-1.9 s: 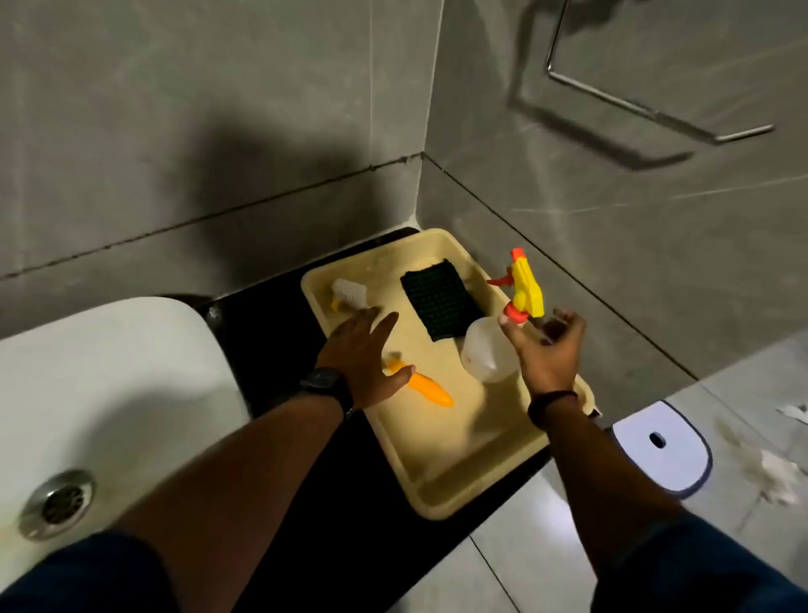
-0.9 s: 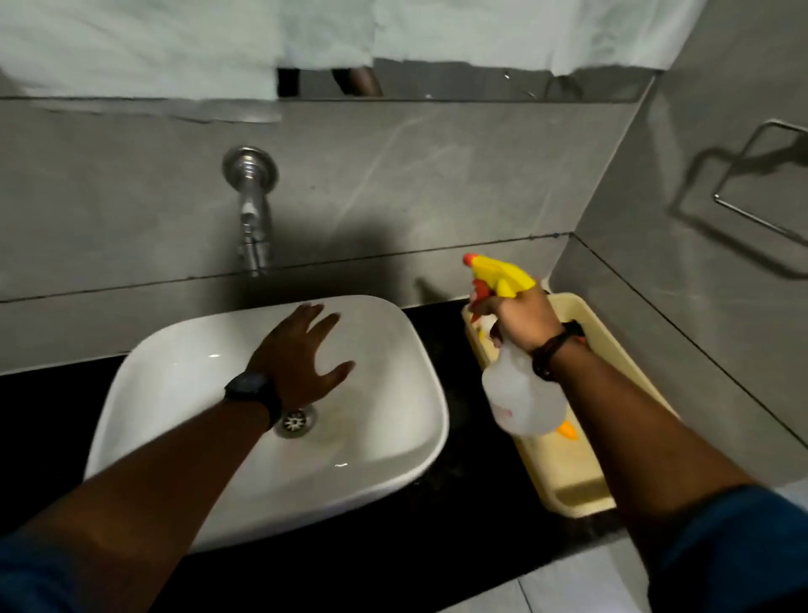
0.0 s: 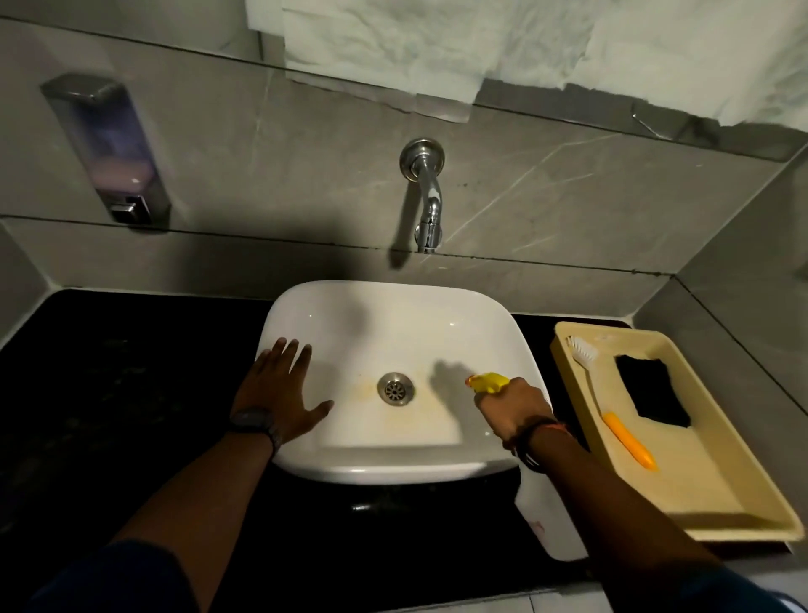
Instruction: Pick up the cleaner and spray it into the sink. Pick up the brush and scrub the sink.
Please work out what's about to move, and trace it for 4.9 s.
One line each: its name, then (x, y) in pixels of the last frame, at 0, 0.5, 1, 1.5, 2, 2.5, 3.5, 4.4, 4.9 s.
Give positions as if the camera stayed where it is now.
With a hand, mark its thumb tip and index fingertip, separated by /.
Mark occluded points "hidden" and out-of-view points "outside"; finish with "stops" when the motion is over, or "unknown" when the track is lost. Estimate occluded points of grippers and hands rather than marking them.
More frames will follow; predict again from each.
spray bottle with yellow trigger head: (533, 473) (485, 448) (506, 467) (531, 404) (713, 414) (703, 433) (715, 436) stops
white scrub brush with orange handle: (605, 408) (605, 408) (605, 408) (605, 408) (605, 408) (605, 408) (647, 362) (451, 394) (499, 393)
left hand: (332, 397)/(306, 339) (336, 405)/(311, 345) (334, 404)/(310, 345) (388, 373)/(357, 324) (628, 390)/(607, 357) (621, 409)/(598, 363) (518, 359)/(505, 317) (318, 378)/(292, 328) (308, 374)/(294, 329)
right hand: (473, 393)/(482, 402) (437, 373)/(450, 378) (453, 393)/(462, 396) (508, 327)/(502, 331) (739, 365)/(736, 362) (746, 390)/(751, 392) (636, 362)/(639, 391) (439, 394)/(466, 393) (489, 393)/(522, 398)

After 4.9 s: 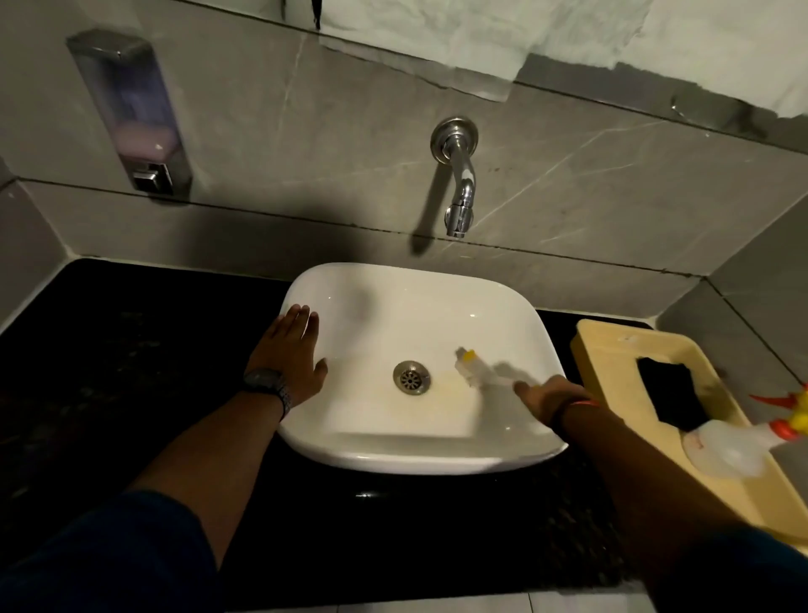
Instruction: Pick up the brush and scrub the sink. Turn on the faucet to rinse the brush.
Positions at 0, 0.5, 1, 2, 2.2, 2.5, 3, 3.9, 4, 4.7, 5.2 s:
white scrub brush with orange handle: (520, 387) (458, 357) (494, 425) (445, 390) (431, 377) (491, 372) (494, 377) (545, 330) (538, 319) (528, 307) (533, 309)
left hand: (325, 356)/(312, 309) (323, 352)/(311, 306) (325, 356)/(312, 307) (327, 358)/(318, 311) (326, 358)/(318, 311) (324, 357)/(317, 310) (323, 355)/(316, 310) (444, 205)/(456, 211) (446, 208)/(457, 211) (475, 210)/(461, 218) (477, 212)/(461, 214)
right hand: (510, 386)/(543, 393) (433, 355)/(459, 366) (485, 416)/(509, 436) (434, 387)/(457, 393) (418, 372)/(428, 381) (481, 370)/(507, 391) (485, 369)/(517, 381) (542, 322)/(579, 373) (535, 313)/(572, 361) (526, 301)/(565, 348) (529, 299)/(570, 345)

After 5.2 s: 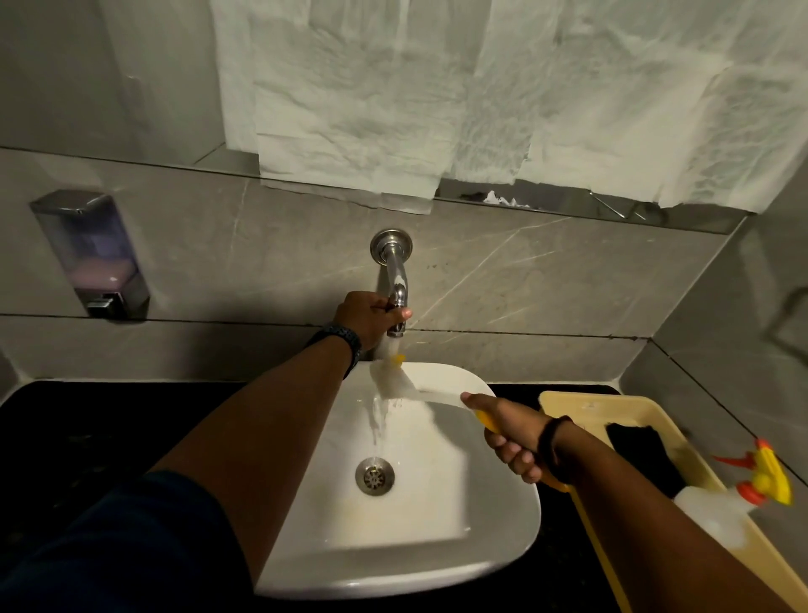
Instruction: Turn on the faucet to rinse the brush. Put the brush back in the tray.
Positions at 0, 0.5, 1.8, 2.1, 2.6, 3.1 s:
white scrub brush with orange handle: (467, 404) (460, 395) (477, 407) (482, 414) (616, 435) (614, 480)
left hand: (411, 312)/(400, 313) (411, 310)/(400, 308) (415, 314)/(404, 265) (414, 313)/(403, 265) (526, 392)/(516, 373) (608, 468)/(593, 434)
right hand: (463, 393)/(505, 438) (456, 385)/(490, 417) (469, 410)/(513, 424) (476, 414)/(519, 426) (614, 440)/(623, 464) (622, 493)/(633, 492)

